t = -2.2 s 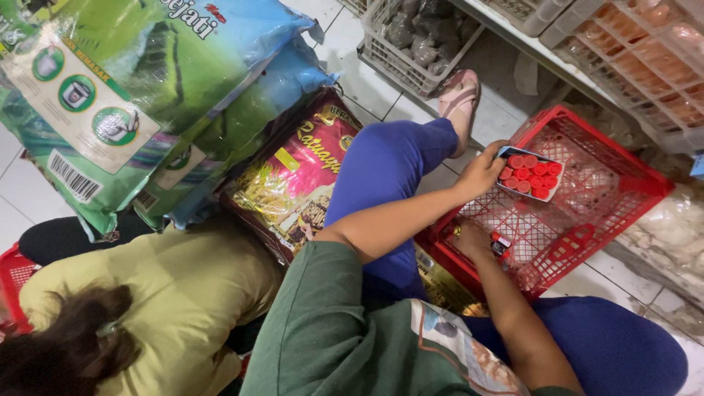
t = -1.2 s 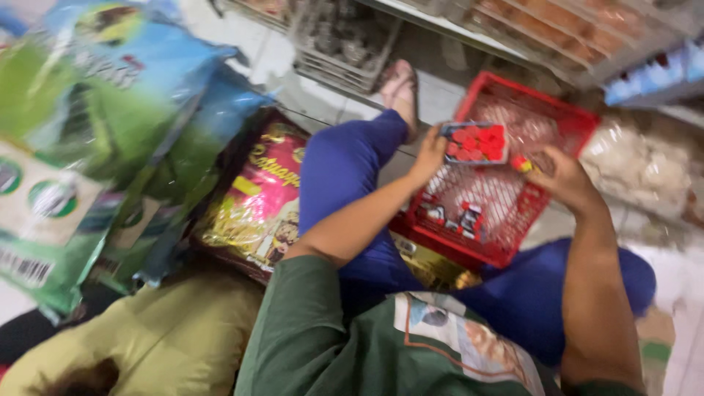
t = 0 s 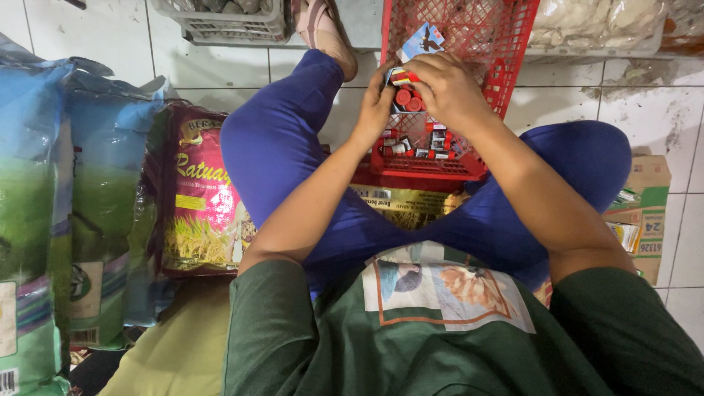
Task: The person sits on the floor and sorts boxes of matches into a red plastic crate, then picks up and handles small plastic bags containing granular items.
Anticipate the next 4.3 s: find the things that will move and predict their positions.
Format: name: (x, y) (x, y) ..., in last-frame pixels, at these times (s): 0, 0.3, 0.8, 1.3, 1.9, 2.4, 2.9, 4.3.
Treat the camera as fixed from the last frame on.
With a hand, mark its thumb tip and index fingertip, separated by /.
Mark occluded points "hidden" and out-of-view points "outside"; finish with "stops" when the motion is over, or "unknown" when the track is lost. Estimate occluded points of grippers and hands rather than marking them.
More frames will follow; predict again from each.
blue carton full of red-capped bottles: (409, 95) (406, 101) (428, 107) (433, 108) (431, 112) (430, 118) (427, 124) (414, 85)
left hand: (391, 88)/(392, 63) (392, 92)/(394, 67) (400, 97)/(405, 71) (410, 96)/(412, 61) (407, 99)/(410, 60) (416, 117)/(396, 71) (410, 109)/(407, 95) (397, 92)/(392, 75)
right hand: (416, 84)/(409, 67) (408, 96)/(400, 78) (411, 105)/(406, 72) (414, 96)/(405, 78) (414, 87)/(411, 73) (421, 94)/(412, 78) (415, 94)/(405, 80) (435, 86)/(429, 74)

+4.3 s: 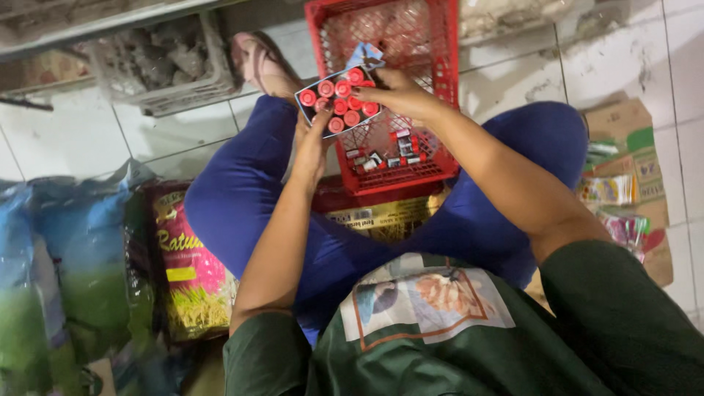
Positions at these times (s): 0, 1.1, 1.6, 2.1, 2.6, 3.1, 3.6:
left hand: (327, 113)/(320, 99) (342, 97)/(342, 87) (351, 98)/(350, 89) (344, 101)/(346, 97) (361, 112)/(363, 105) (313, 134)/(310, 126) (333, 122)/(322, 109)

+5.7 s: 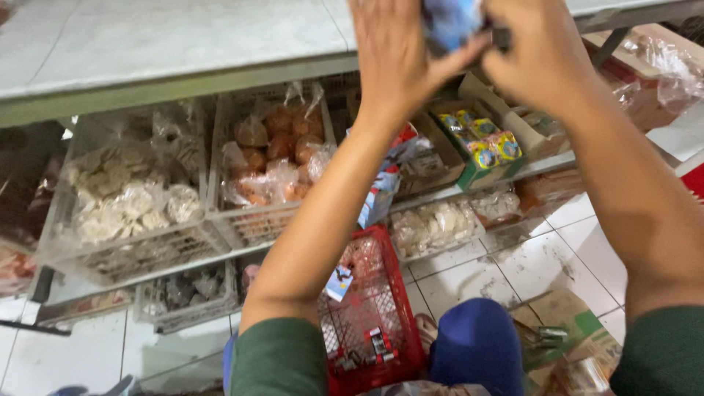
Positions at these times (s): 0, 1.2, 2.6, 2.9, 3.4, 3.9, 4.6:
empty blue carton with eagle print: (453, 20) (366, 324) (346, 317) (345, 318) (352, 319) (357, 309) (346, 299)
small red-capped bottle with pink label: hidden hidden hidden hidden (378, 361) (383, 341) (392, 306)
right hand: (491, 58)/(490, 30) (370, 308)/(372, 295) (409, 366)/(400, 343) (400, 369)/(397, 351) (399, 351)/(398, 342) (382, 361)/(370, 352) (407, 321)/(388, 306)

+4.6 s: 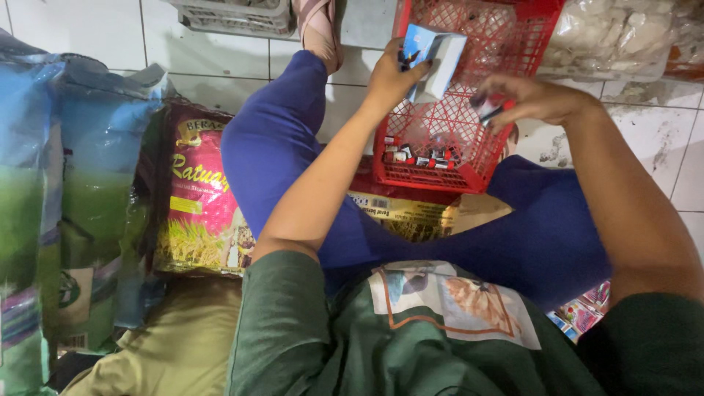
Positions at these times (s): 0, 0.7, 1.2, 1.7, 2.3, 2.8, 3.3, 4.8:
empty blue carton with eagle print: (431, 63) (442, 82) (450, 86) (446, 96) (436, 85) (464, 95) (448, 105) (436, 84)
small red-capped bottle with pink label: (482, 102) (474, 50) (461, 45) (452, 63) (484, 66) (510, 68) (472, 70) (407, 46)
small dark red-capped bottle with white label: (492, 112) (465, 66) hidden hidden (500, 93) (501, 96) hidden (438, 48)
left hand: (426, 66)/(408, 43) (430, 74)/(425, 67) (429, 73)/(427, 66) (421, 80)/(416, 57) (416, 80)/(415, 46) (443, 92)/(446, 52) (435, 78)/(427, 55) (414, 64)/(415, 39)
right hand: (491, 129)/(476, 99) (467, 75)/(470, 44) (450, 68)/(457, 38) (452, 81)/(453, 54) (510, 86)/(504, 87) (510, 90)/(505, 79) (473, 78)/(476, 57) (448, 64)/(447, 24)

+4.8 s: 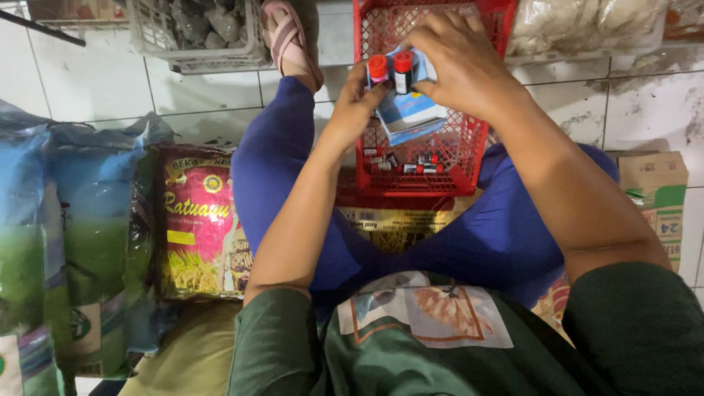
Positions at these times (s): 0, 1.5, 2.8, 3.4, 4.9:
empty blue carton with eagle print: (410, 105) (414, 104) (416, 118) stops
small red-capped bottle with pink label: (378, 70) (385, 70) (399, 80) stops
small dark red-capped bottle with white label: (403, 73) (409, 90) (414, 83) stops
left hand: (387, 87)/(385, 62) (391, 87)/(391, 61) (404, 94)/(400, 73) (408, 94)/(404, 69) (413, 84)/(405, 72)
right hand: (417, 86)/(407, 49) (423, 94)/(415, 73) (414, 96)/(413, 68) stops

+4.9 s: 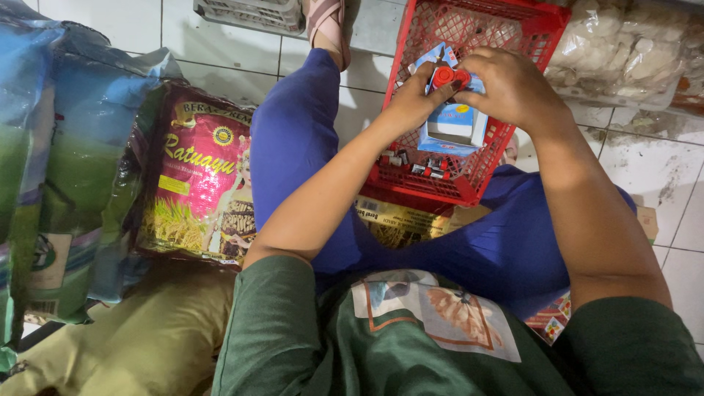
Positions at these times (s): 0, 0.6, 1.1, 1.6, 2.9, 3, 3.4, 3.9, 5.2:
empty blue carton with eagle print: (453, 118) (437, 87) (429, 96) (462, 93) (455, 104) (450, 100) (446, 109) (434, 93) (437, 88)
small red-capped bottle with pink label: (442, 78) (417, 58) (406, 74) (440, 68) (437, 76) (433, 72) (430, 83) (416, 74) (418, 66)
small dark red-capped bottle with white label: (461, 79) (433, 58) (426, 80) (457, 67) (455, 78) (451, 74) (448, 84) (437, 75) (437, 71)
left hand: (454, 86)/(446, 73) (422, 65)/(411, 50) (414, 79)/(402, 57) (451, 69)/(442, 64) (450, 82)/(438, 65) (447, 81)/(434, 63) (443, 90)/(430, 75) (424, 74)/(414, 64) (428, 68)/(416, 56)
right hand: (459, 101)/(462, 69) (482, 72)/(486, 58) (401, 160)/(402, 134) (395, 156)/(402, 133) (390, 157)/(392, 138) (391, 158)/(393, 139) (394, 165)/(397, 151) (391, 171)/(398, 157) (401, 172)/(409, 155)

